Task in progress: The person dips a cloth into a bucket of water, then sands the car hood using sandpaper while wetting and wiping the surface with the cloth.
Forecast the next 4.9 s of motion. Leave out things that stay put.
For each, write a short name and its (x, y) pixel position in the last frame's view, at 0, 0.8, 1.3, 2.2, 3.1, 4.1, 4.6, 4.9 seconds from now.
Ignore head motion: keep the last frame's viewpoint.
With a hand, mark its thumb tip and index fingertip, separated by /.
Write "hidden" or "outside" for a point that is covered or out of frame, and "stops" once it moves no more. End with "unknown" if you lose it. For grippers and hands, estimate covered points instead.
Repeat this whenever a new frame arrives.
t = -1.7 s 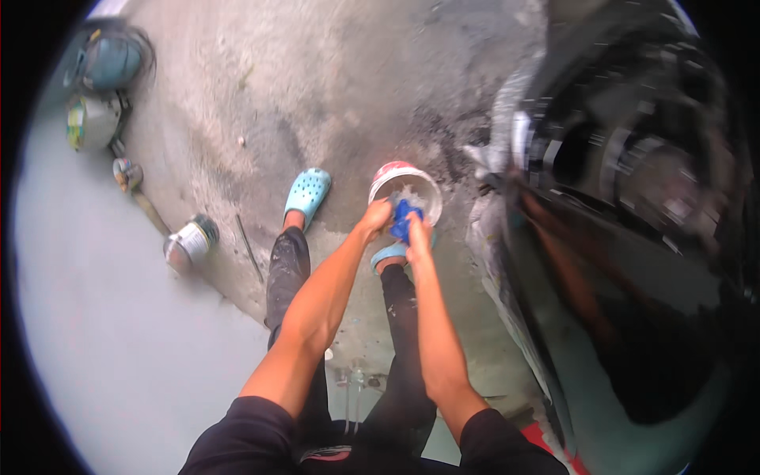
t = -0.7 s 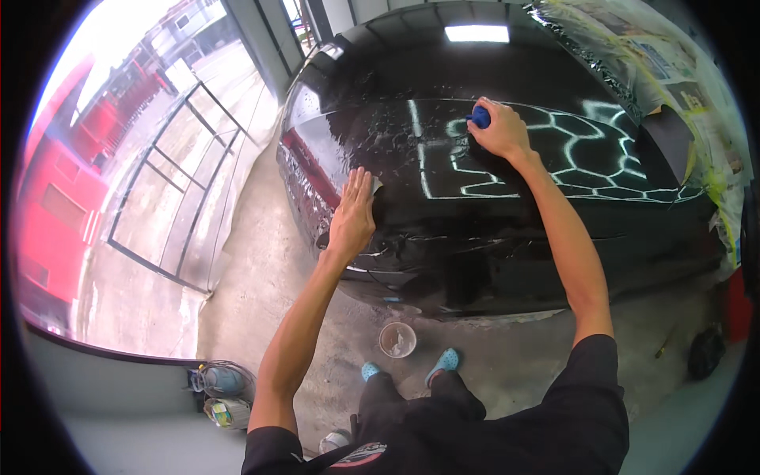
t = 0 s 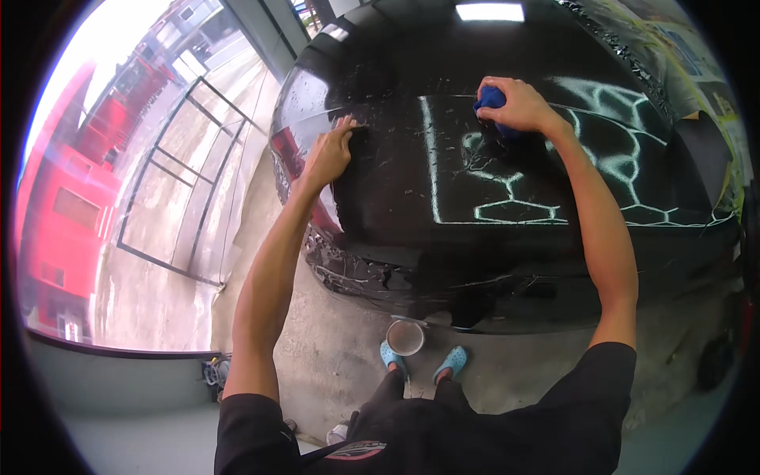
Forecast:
blue cloth: (492, 101) (499, 110) (483, 110) (501, 109) (501, 113) (480, 112) stops
small piece of sandpaper: (353, 126) (366, 169) (351, 112) (372, 120) (363, 156) (346, 163) (353, 144) (350, 148)
left hand: (348, 136)/(355, 126) (356, 171)/(364, 152) (350, 130)/(356, 115) (362, 134)/(368, 117) (346, 165)/(355, 148) (343, 173)/(351, 152) (344, 160)/(352, 141) (343, 167)/(353, 145)
right hand: (483, 113)/(484, 95) (495, 122)/(491, 94) (484, 122)/(481, 97) (490, 119)/(493, 104) (489, 121)/(493, 105) (481, 128)/(476, 99) (480, 126)/(475, 96) (479, 118)/(484, 103)

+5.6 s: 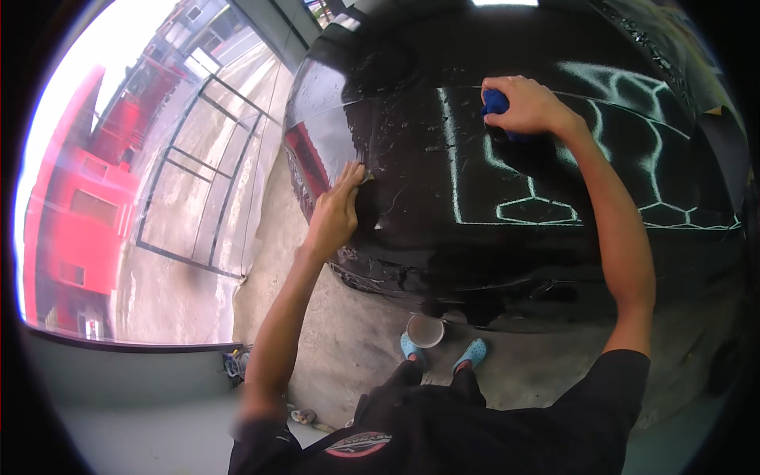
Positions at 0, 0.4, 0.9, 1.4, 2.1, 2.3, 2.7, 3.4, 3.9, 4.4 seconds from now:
small piece of sandpaper: (362, 173) (364, 153) (358, 110) (359, 109) (359, 165) (348, 130) (341, 134) (349, 171) (343, 155) (342, 147)
left hand: (354, 177)/(363, 156) (354, 161)/(362, 137) (353, 129)/(363, 109) (352, 124)/(360, 105) (347, 172)/(357, 153) (337, 144)/(346, 127) (333, 149)/(340, 131) (341, 174)/(346, 157) (335, 161)/(342, 144) (336, 158)/(342, 142)
right hand: (492, 117)/(488, 88) (490, 116)/(488, 86) (485, 119)/(479, 89) (476, 124)/(472, 93) (487, 124)/(483, 94) (476, 120)/(478, 97) (474, 122)/(471, 93) (489, 126)/(486, 96) (485, 123)/(487, 99) (480, 125)/(477, 98)

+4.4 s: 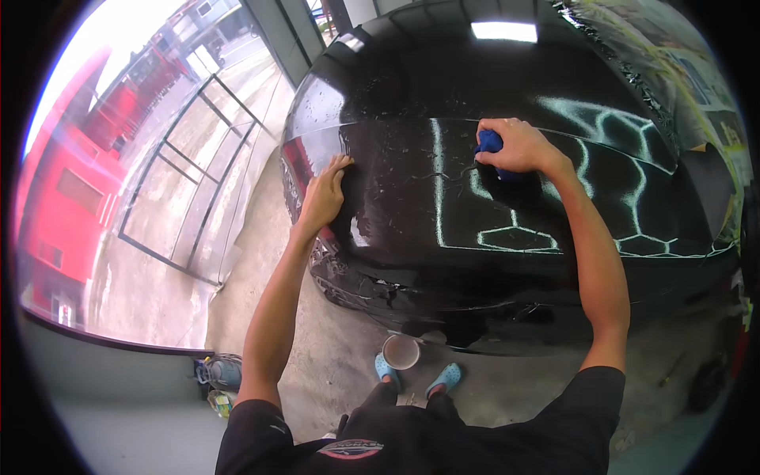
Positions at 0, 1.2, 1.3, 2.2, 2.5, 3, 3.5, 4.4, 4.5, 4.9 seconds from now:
small piece of sandpaper: (348, 163) (363, 193) (357, 152) (359, 134) (372, 184) (371, 183) (364, 183) (361, 183) (358, 168) (361, 166)
left hand: (341, 173)/(349, 158) (353, 197)/(363, 180) (349, 166)/(358, 151) (352, 152)/(364, 136) (365, 185)/(375, 168) (361, 179)/(371, 161) (354, 190)/(363, 169) (351, 194)/(360, 176) (349, 184)/(358, 166) (350, 181)/(359, 164)

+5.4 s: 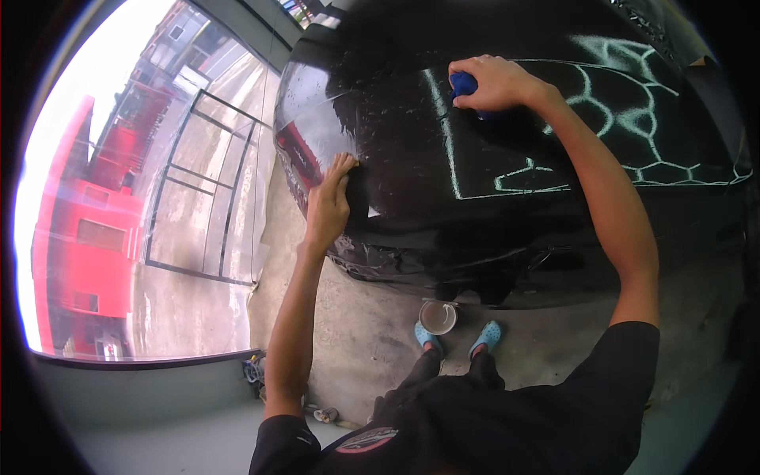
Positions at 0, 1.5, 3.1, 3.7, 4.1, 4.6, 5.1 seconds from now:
blue cloth: (463, 84) (471, 86) (444, 88) (450, 89) stops
small piece of sandpaper: (354, 165) (355, 160) (297, 117) (303, 118) (294, 125) (312, 119) (321, 129)
left hand: (340, 175)/(349, 155) (344, 167)/(352, 147) (304, 129)/(307, 115) (295, 123)/(297, 109) (290, 131)/(292, 119) (303, 123)/(306, 108) (313, 135)/(320, 120)
right hand: (458, 102)/(453, 74) (466, 102)/(457, 71) (449, 106)/(439, 77) stops

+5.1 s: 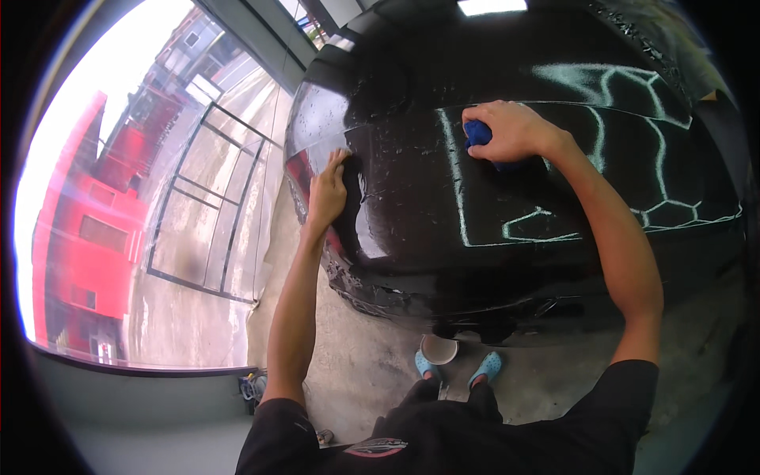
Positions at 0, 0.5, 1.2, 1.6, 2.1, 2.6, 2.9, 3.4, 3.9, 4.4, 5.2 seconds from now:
blue cloth: (477, 133) (480, 129) (502, 136) (493, 131) (496, 133) (496, 129) (481, 131) (483, 130) (475, 132) (485, 131) (486, 135)
small piece of sandpaper: (347, 158) (356, 148) (384, 194) (380, 167) (384, 178) (386, 193) (365, 139) (361, 151) (348, 153) (353, 157) (340, 171)
left hand: (339, 164)/(346, 149) (350, 156)/(358, 142) (376, 204)/(384, 182) (371, 179)/(380, 159) (372, 189)/(383, 169) (374, 207)/(384, 184) (357, 152)/(364, 137) (354, 168)/(363, 150) (344, 163)/(348, 149) (349, 165)/(352, 151) (330, 174)/(334, 157)
right hand: (477, 149)/(467, 118) (479, 145)/(469, 112) (500, 155)/(492, 125) (487, 145)/(489, 125) (491, 149)/(494, 129) (490, 146)/(492, 125) (480, 148)/(471, 115) (479, 145)/(480, 124) (473, 145)/(469, 118) (479, 151)/(471, 120) (480, 154)/(474, 125)

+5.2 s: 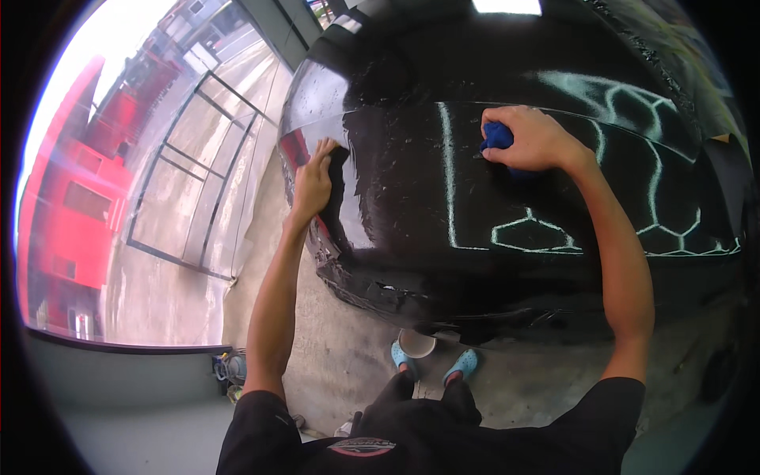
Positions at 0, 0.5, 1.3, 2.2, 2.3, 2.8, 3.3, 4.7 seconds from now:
blue cloth: (498, 137) (506, 136) (514, 138) (506, 136) (517, 141) (511, 142) (520, 139) (513, 142)
small piece of sandpaper: (337, 153) (343, 159) (369, 193) (361, 138) (370, 179) (362, 187) (362, 181) (361, 201)
left hand: (326, 155)/(332, 138) (331, 161)/(338, 145) (355, 205)/(368, 184) (351, 148)/(359, 131) (358, 184)/(368, 164) (349, 183)/(360, 165) (350, 181)/(359, 162) (352, 208)/(358, 184)
right hand: (489, 155)/(486, 124) (496, 153)/(494, 127) (504, 153)/(504, 128) (498, 152)/(505, 136) (509, 158)/(504, 126) (504, 158)/(501, 124) (509, 158)/(511, 136) (507, 160)/(503, 127)

